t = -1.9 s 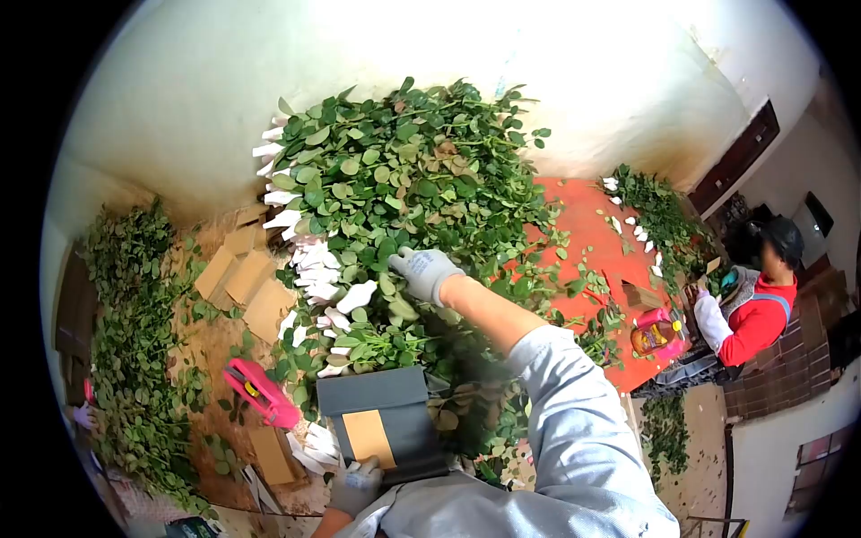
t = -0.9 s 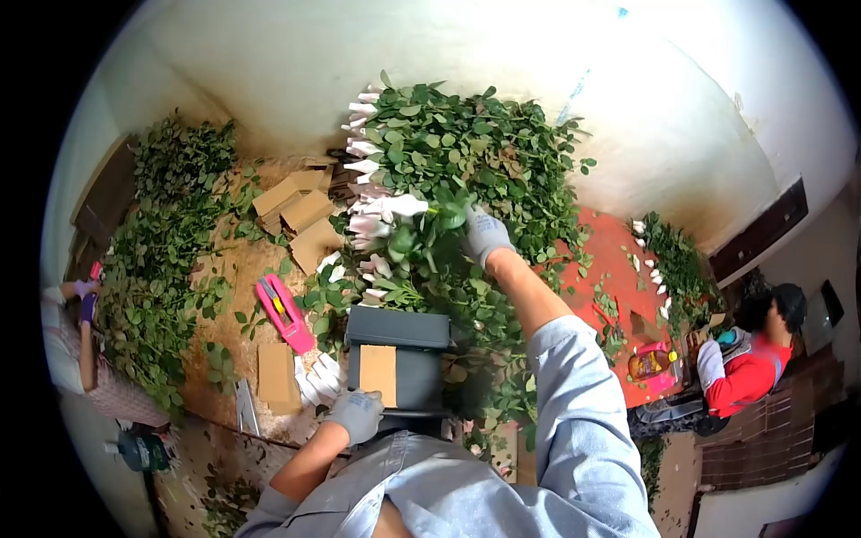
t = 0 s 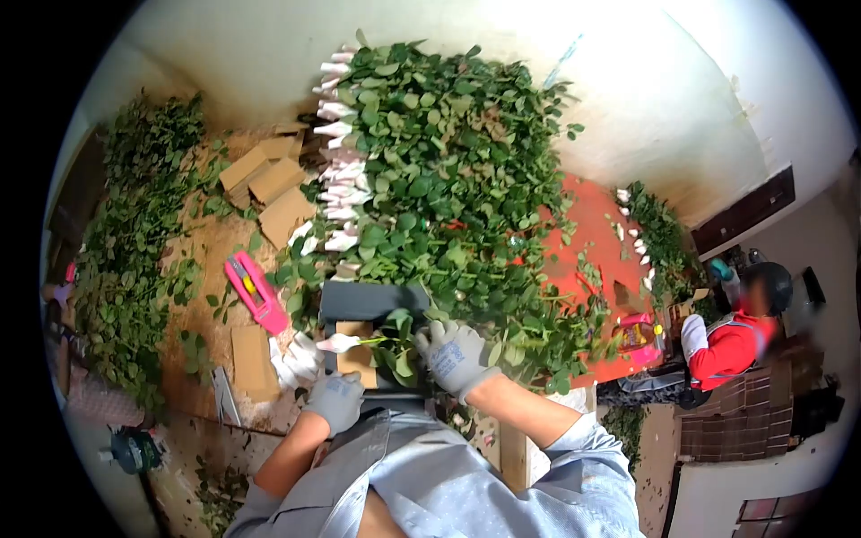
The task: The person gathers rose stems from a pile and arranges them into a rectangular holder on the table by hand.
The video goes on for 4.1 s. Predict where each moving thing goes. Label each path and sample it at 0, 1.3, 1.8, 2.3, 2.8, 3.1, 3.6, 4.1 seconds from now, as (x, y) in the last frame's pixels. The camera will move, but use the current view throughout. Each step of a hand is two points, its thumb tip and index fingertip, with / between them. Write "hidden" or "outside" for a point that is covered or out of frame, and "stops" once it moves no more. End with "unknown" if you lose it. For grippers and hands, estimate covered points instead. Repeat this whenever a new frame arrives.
leafy rose stem with a bud: (437, 346) (422, 369) (422, 371) (420, 378) (425, 374) (432, 371) hidden hidden
leafy rose stem with a bud: hidden hidden hidden hidden (437, 259) (451, 215) (454, 351) (454, 358)
left hand: (358, 401)/(355, 400) (338, 385)/(333, 382) (312, 382)/(309, 364) (356, 397)/(364, 384) (356, 393)/(363, 383) (358, 396)/(364, 383) (364, 379)/(368, 369) (347, 398)/(351, 386)
right hand: (426, 348)/(428, 339) (371, 376)/(358, 368) (368, 380)/(355, 371) (353, 334)/(348, 328) (422, 245)/(421, 239) (441, 212)/(438, 203) (434, 363)/(432, 358) (392, 367)/(391, 366)

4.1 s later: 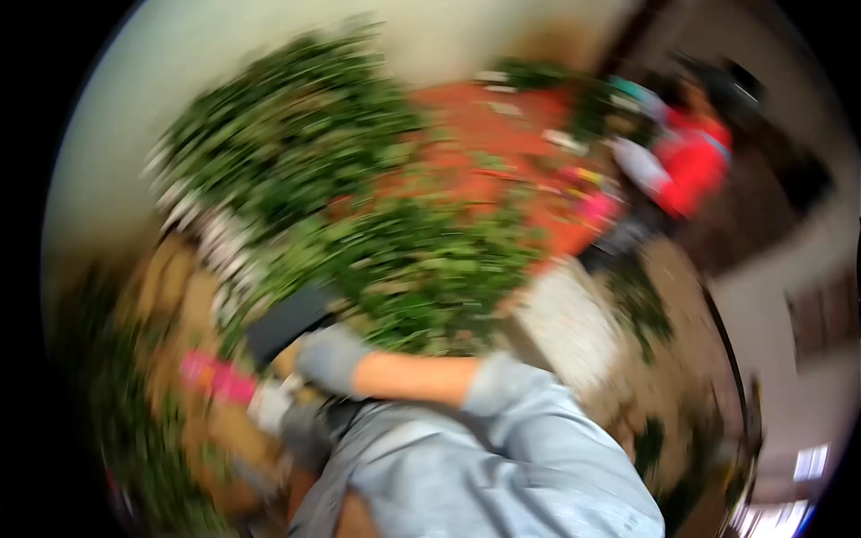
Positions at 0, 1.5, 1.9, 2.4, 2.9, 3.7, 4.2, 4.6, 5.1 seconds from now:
leafy rose stem with a bud: (370, 330) (360, 335) (355, 338) (365, 339) (360, 338) (369, 334) (370, 341) (372, 347) (381, 350)
leafy rose stem with a bud: hidden hidden hidden hidden hidden hidden hidden (301, 213) (319, 211)
left hand: (317, 417)/(315, 404) (281, 403)/(282, 399) (322, 421)/(313, 394) (296, 403)/(285, 386) (293, 408)/(285, 385) (324, 418)/(317, 395) (316, 408)/(316, 396) (318, 413)/(319, 396) (331, 419)/(322, 396)
right hand: (317, 371)/(318, 370) (317, 373)/(306, 370) (312, 380)/(307, 374) (315, 380)/(307, 378) (316, 381)/(305, 377) (319, 382)/(310, 378) (244, 282)/(240, 271) (269, 216)/(269, 206) (282, 218)/(279, 214)

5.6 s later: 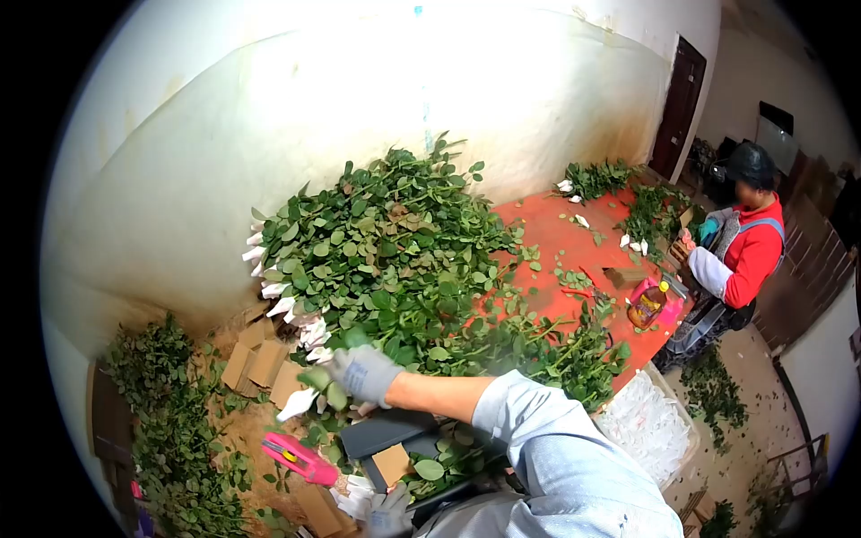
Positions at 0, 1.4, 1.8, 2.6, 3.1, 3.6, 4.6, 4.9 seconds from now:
leafy rose stem with a bud: (463, 451) (460, 460) (461, 459) (474, 465) (465, 458) hidden hidden hidden
leafy rose stem with a bud: (393, 358) (409, 320) (424, 340) (420, 354) hidden hidden hidden hidden
leafy rose stem with a bud: hidden hidden hidden (356, 259) (382, 280) (413, 419) (451, 448) (447, 443)
left hand: (409, 512)/(407, 493) (408, 517)/(410, 498) (406, 511)/(406, 495) (416, 513)/(409, 498) (403, 503)/(406, 491) (411, 513)/(408, 497) (407, 512)/(405, 497) (381, 490)/(372, 476)
right hand: (343, 379)/(340, 369) (375, 328)/(373, 323) (382, 344)/(381, 341) (337, 269)/(330, 260) (341, 284)/(341, 281) (368, 445)/(368, 434) (400, 471)/(398, 463) (403, 470)/(399, 463)

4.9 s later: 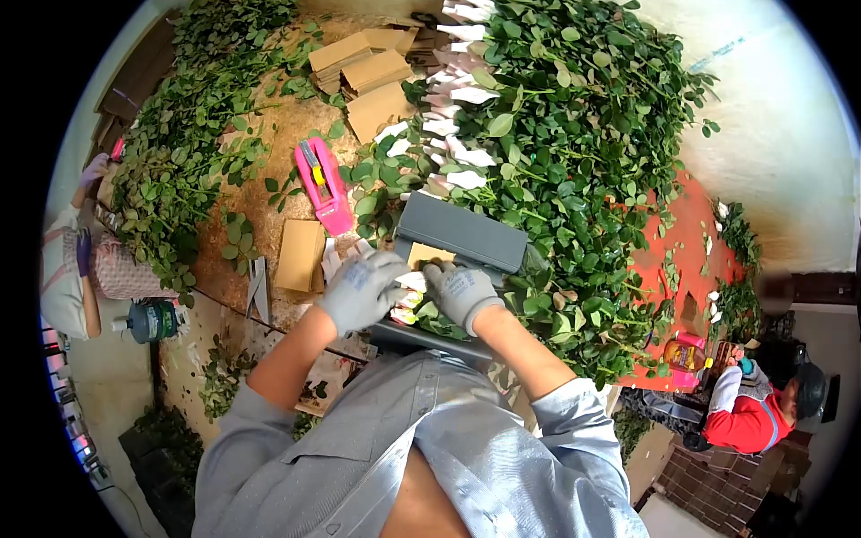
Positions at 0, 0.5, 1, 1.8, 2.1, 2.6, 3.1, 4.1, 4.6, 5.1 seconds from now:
leafy rose stem with a bud: (509, 303) (508, 297) (505, 303) (496, 316) (496, 316) (495, 311) (492, 311) (481, 312) (478, 314) (493, 310)
leafy rose stem with a bud: hidden hidden hidden (562, 140) (619, 118) (554, 179) (591, 123) hidden hidden hidden
leafy rose stem with a bud: hidden hidden hidden hidden hidden hidden hidden (574, 87) (572, 95) (595, 152)
left hand: (403, 294)/(405, 271) (384, 274)/(386, 270) (410, 340)/(425, 304) (403, 338)/(423, 302) (399, 334)/(421, 302) (400, 337)/(421, 305) (398, 338)/(422, 304) (393, 334)/(418, 304) (395, 326)/(419, 306) (403, 328)/(427, 299)
right hand: (433, 286)/(435, 275) (444, 285)/(436, 268) (433, 290)/(431, 278) (526, 116)/(525, 110) (582, 91)/(581, 77) (473, 161)/(476, 160) (530, 151)/(532, 153) (562, 60)/(559, 47) (554, 72)/(556, 62) (559, 134)/(558, 138)

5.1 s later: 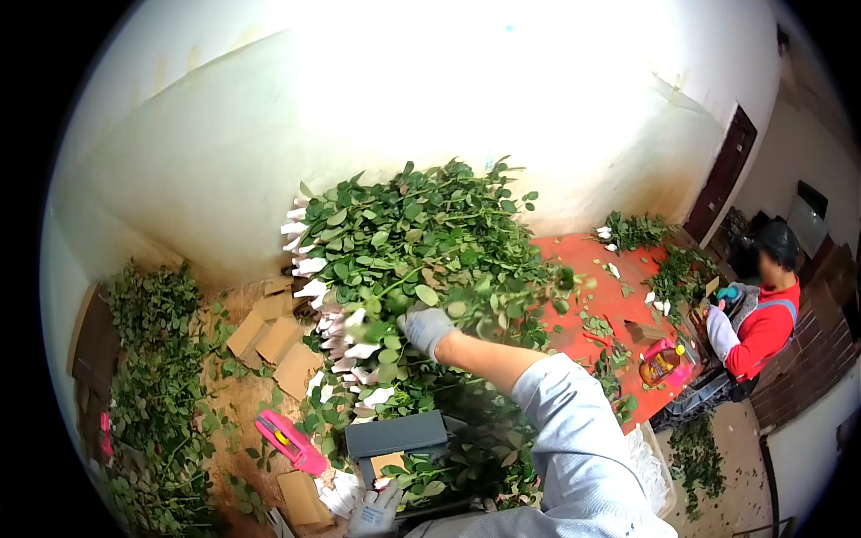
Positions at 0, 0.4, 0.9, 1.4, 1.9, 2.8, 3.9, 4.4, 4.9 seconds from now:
leafy rose stem with a bud: (451, 312) (435, 365) (457, 361) (457, 361) (457, 361) hidden hidden hidden hidden
leafy rose stem with a bud: hidden hidden hidden hidden hidden (432, 301) (429, 321) (418, 316) (446, 319)
right hand: (409, 328)/(411, 330) (392, 366)/(390, 360) (353, 446)/(348, 436) outside (375, 418)/(343, 410) (410, 309)/(407, 307) (404, 332)/(403, 321) (390, 321)/(385, 315) (439, 333)/(435, 326)

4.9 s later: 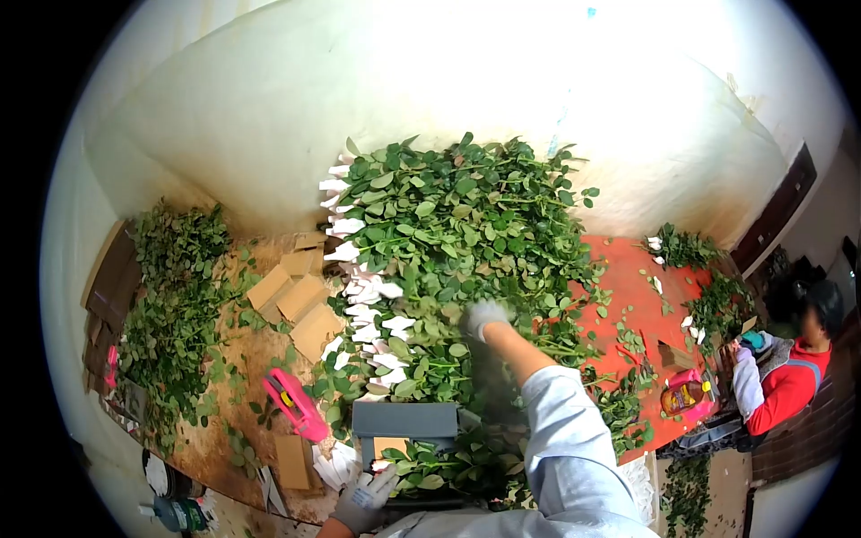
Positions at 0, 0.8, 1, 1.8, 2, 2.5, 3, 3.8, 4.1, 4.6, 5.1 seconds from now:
leafy rose stem with a bud: (437, 252) (431, 251) (435, 265) (479, 335) (474, 332) hidden hidden hidden hidden hidden hidden
leafy rose stem with a bud: hidden hidden hidden hidden hidden (428, 196) (442, 212) (493, 356) (470, 450) stops
right hand: (471, 320)/(469, 311) (389, 249)/(384, 231) (393, 258)/(394, 249) (443, 341)/(438, 330) (465, 288)/(464, 277) (414, 199)/(409, 191) (416, 213)/(412, 204) (478, 360)/(476, 352) (464, 456)/(461, 445) (467, 449)/(464, 437) (398, 452)/(397, 440)

